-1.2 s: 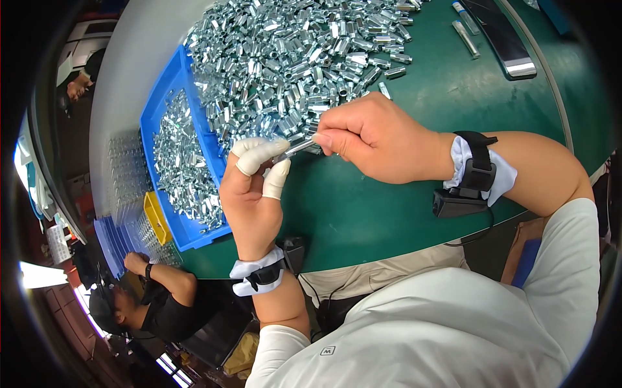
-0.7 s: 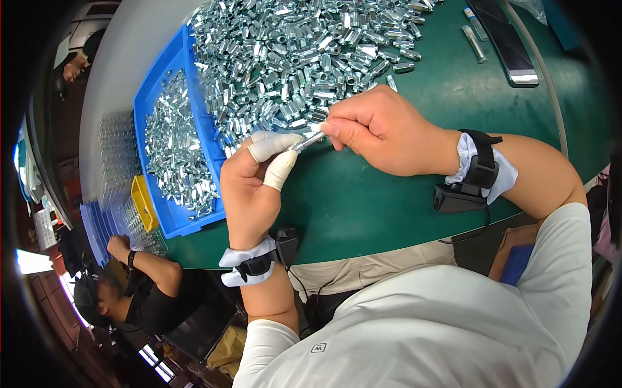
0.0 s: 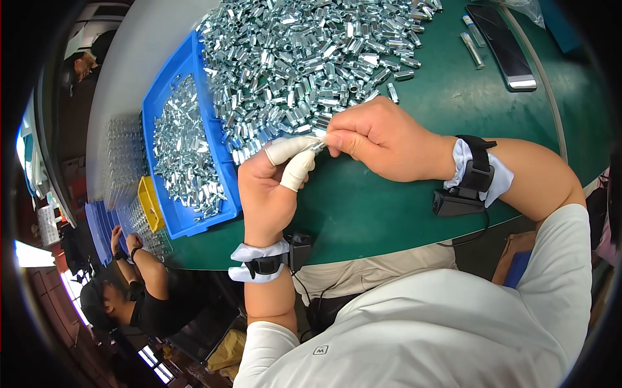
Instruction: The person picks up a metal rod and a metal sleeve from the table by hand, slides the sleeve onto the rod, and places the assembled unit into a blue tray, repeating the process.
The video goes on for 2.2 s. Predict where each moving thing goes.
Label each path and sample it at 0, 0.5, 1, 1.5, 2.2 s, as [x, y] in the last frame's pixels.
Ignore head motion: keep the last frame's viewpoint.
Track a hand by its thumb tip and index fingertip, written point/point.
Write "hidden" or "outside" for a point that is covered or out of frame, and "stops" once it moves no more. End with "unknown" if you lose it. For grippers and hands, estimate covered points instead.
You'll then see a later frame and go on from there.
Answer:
thin metal rod: [324, 144] [317, 125] [316, 128] [320, 128] [323, 132]
silver metal sleeve: hidden hidden [292, 136] [297, 138] [312, 138]
left hand: [305, 158]/[308, 142] [303, 158]/[296, 140] [296, 142]/[292, 133] [290, 145]/[285, 132] [305, 143]/[302, 133]
right hand: [334, 138]/[342, 149] [334, 117]/[345, 141] [334, 118]/[345, 142] [336, 117]/[346, 140] [336, 125]/[342, 142]

